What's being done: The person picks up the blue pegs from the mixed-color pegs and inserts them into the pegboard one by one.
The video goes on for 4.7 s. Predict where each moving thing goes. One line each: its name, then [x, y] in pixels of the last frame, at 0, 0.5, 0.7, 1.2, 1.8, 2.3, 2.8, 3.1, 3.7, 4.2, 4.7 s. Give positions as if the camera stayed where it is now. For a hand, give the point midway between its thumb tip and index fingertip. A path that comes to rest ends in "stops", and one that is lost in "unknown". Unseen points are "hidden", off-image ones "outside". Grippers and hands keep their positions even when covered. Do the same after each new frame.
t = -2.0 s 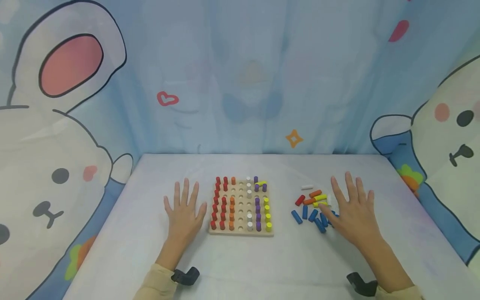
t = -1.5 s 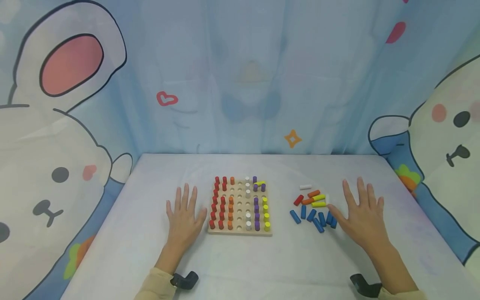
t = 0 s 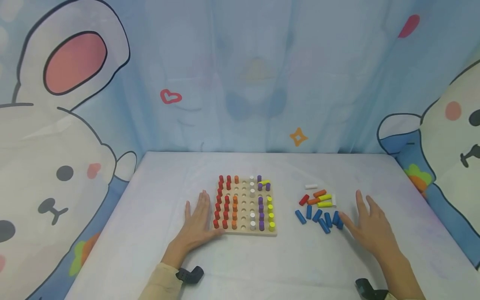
blue cylindrical peg: [341, 223] [341, 223] [341, 223] [341, 223] [342, 220] [342, 215] [344, 210] [342, 207] [328, 193] [313, 186] [310, 179]
right hand: [358, 201] [359, 203] [355, 204] [349, 216] [349, 220] [349, 215] [352, 209] [351, 205] [342, 192] [331, 184] [328, 176]

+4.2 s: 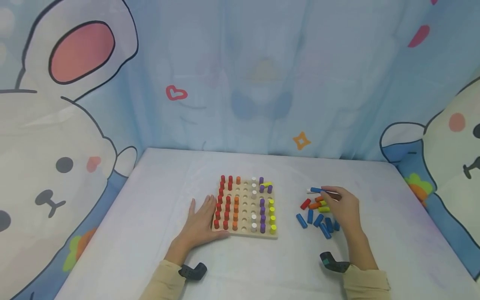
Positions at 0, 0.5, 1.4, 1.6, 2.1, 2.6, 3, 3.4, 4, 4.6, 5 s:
blue cylindrical peg: [316, 190] [312, 182] [302, 178] [300, 178] [292, 176] [276, 174] [261, 175] [250, 180] [247, 183] stops
right hand: [333, 188] [330, 181] [319, 176] [316, 176] [310, 175] [292, 173] [277, 174] [265, 179] [261, 181] stops

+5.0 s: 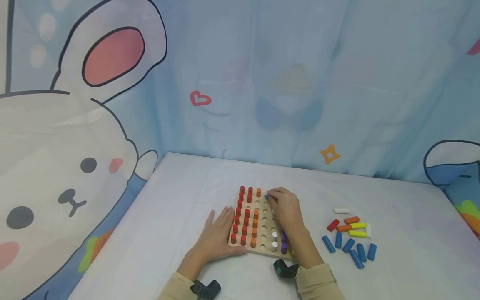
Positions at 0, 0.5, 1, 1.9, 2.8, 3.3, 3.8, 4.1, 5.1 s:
right hand: [280, 194] [281, 193] [281, 193] [280, 193] [301, 188] [350, 193] [391, 204] [399, 218] [381, 248]

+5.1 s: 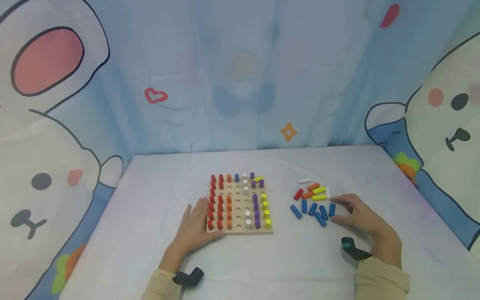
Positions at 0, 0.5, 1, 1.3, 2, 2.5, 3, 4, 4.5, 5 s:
blue cylindrical peg: [332, 209] [334, 207] [339, 205] [338, 203] [329, 196] [312, 193] [299, 187] [274, 185] [264, 185] [255, 182]
right hand: [339, 207] [342, 205] [347, 202] [345, 201] [336, 194] [322, 190] [309, 185] [285, 183] [275, 185] [265, 181]

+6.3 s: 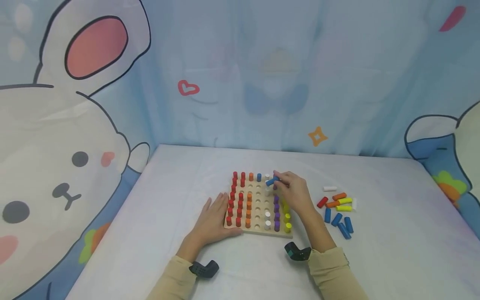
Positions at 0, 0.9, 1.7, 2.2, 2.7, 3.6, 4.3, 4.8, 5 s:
blue cylindrical peg: [271, 181] [262, 185] [255, 185] [253, 185] [254, 185] [258, 185] stops
right hand: [286, 176] [275, 181] [270, 182] [266, 184] [263, 186] [272, 181] stops

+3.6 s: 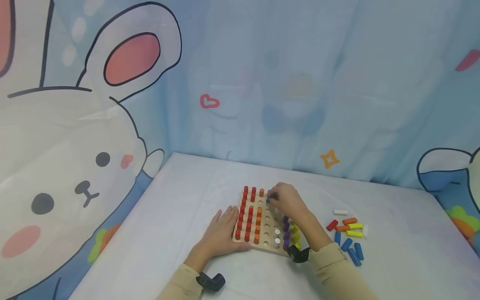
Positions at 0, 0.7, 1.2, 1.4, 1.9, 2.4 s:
right hand: [282, 197] [280, 197] [280, 197] [280, 198] [279, 198] [297, 194]

